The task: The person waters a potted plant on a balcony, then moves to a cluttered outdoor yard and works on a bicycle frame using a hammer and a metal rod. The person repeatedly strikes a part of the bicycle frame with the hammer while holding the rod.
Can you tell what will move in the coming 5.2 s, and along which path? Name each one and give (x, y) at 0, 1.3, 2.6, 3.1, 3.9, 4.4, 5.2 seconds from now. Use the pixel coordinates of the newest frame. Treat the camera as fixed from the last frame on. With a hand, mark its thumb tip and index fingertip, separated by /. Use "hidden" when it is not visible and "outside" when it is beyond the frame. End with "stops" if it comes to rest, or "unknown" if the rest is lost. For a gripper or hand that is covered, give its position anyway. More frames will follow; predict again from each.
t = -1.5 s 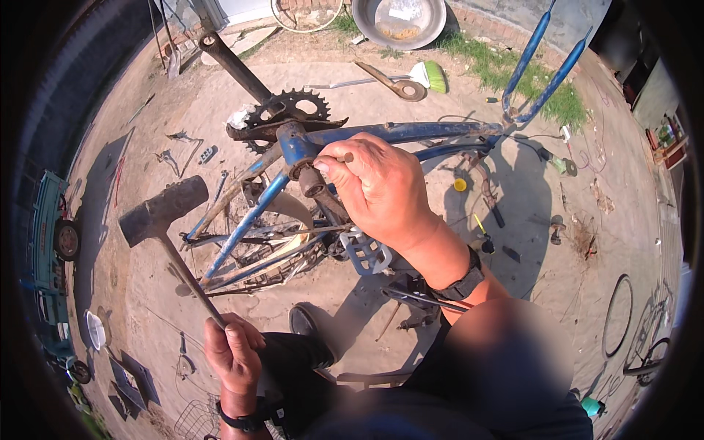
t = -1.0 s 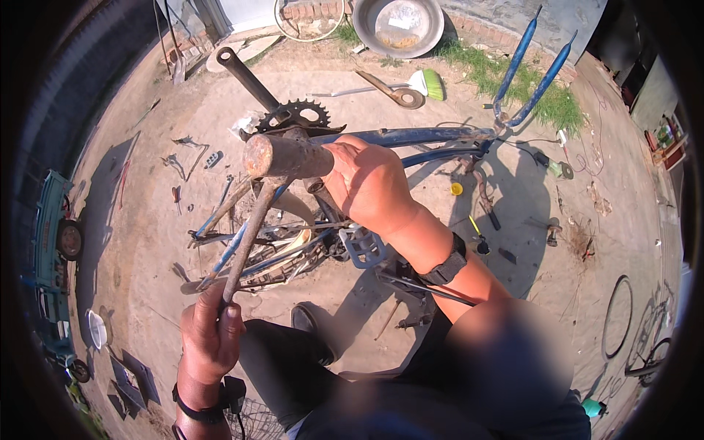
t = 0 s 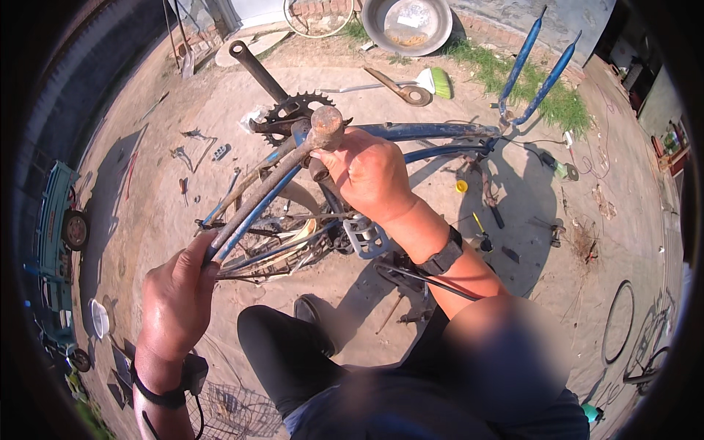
rusty metal hammer: (288, 165) (303, 154) (318, 157) (321, 154) (336, 146) (324, 155) (324, 147)
left hand: (203, 265)/(207, 234) (208, 266)/(209, 228) (207, 246)/(221, 212) (203, 243)/(215, 210) (203, 242)/(219, 203) (200, 245)/(217, 204) (197, 239)/(210, 200)
right hand: (324, 151)/(325, 146) (330, 152)/(332, 149) (332, 152)/(334, 145) (335, 151)/(337, 147) (338, 153)/(337, 148) (334, 155)/(334, 143) (335, 153)/(339, 151)

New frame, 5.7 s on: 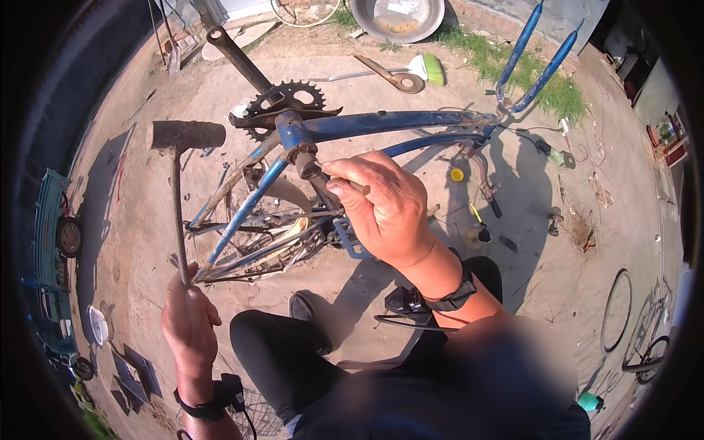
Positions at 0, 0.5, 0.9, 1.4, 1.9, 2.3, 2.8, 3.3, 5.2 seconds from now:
rusty metal hammer: (177, 176) (212, 217) (229, 219) (233, 218) (237, 218) (236, 218) (243, 214) (245, 216) (238, 264)
thin metal rod: (350, 184) (338, 187) (329, 190) (312, 170) (324, 144) (300, 186) (314, 190) (297, 184) (296, 181)
left hand: (190, 289)/(192, 265) (238, 299)/(244, 283) (253, 297)/(258, 283) (253, 295)/(261, 280) (256, 295)/(263, 281) (257, 295)/(262, 280) (259, 292)/(266, 279) (262, 291)/(267, 278) (266, 324)/(286, 327)
right hand: (333, 184)/(334, 166) (324, 203)/(302, 189) (324, 191)/(306, 172) (310, 171)/(300, 162) (319, 149)/(318, 142) (320, 214)/(292, 188) (319, 215)/(312, 209) (295, 211)/(302, 202) (291, 190)/(288, 195)

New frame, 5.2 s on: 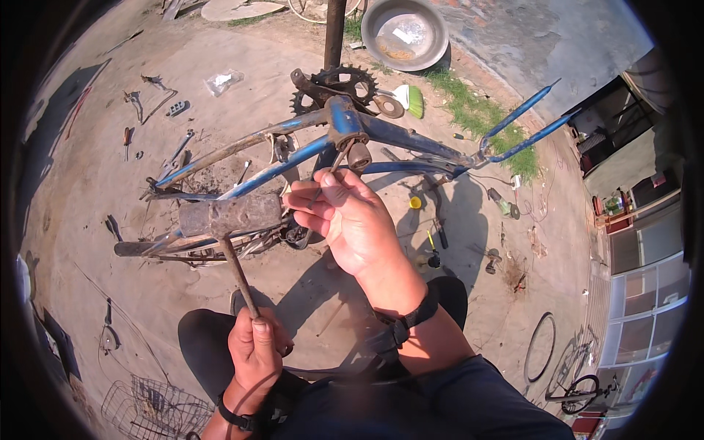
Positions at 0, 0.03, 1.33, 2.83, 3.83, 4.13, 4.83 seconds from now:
rusty metal hammer: (228, 244) (221, 250) (257, 267) (243, 264) (271, 244) (260, 263) (198, 225)
thin metal rod: (334, 167) (332, 166) (327, 168) (331, 161) (335, 160) (332, 160) (297, 222)
left hand: (260, 321)/(274, 327) (264, 324)/(280, 329) (295, 307)/(303, 314) (294, 299)/(301, 306) (295, 296)/(299, 306) (296, 301)/(299, 308) (276, 280)/(273, 273)
right hand: (328, 175)/(318, 179) (327, 173)/(316, 177) (336, 160)/(321, 168) (336, 159)/(319, 165) (335, 165)/(319, 172) (337, 165)/(322, 170) (304, 244)/(302, 246)

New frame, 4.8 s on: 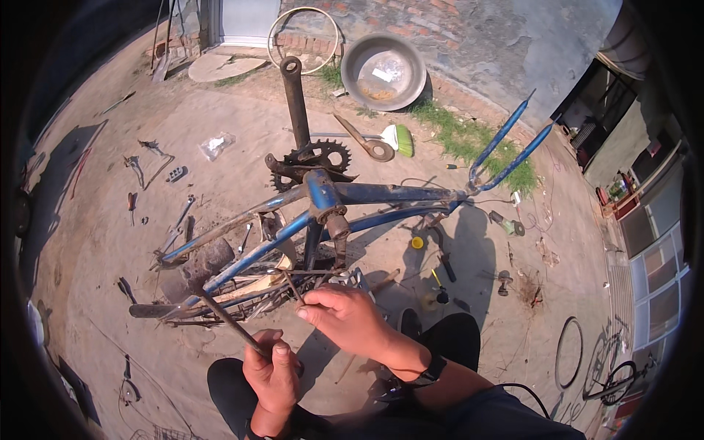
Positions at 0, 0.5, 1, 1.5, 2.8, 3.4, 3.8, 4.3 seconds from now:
rusty metal hammer: (207, 297) (168, 212) (168, 232) (178, 218) stops
thin metal rod: (295, 289) (362, 270) hidden hidden hidden hidden hidden hidden
bicycle crank with pedal: (340, 246) (340, 246) (333, 246) (334, 243) (328, 246) stops
left hand: (281, 342)/(279, 335) (248, 280)/(247, 288) (234, 282)/(233, 290) (233, 265)/(236, 275) stops
right hand: (303, 309)/(302, 310) (340, 279)/(352, 261) (334, 253)/(343, 249) (335, 252)/(344, 249) (329, 254)/(338, 250) (328, 254)/(336, 251) (328, 254)/(335, 251) (323, 255)/(331, 249)

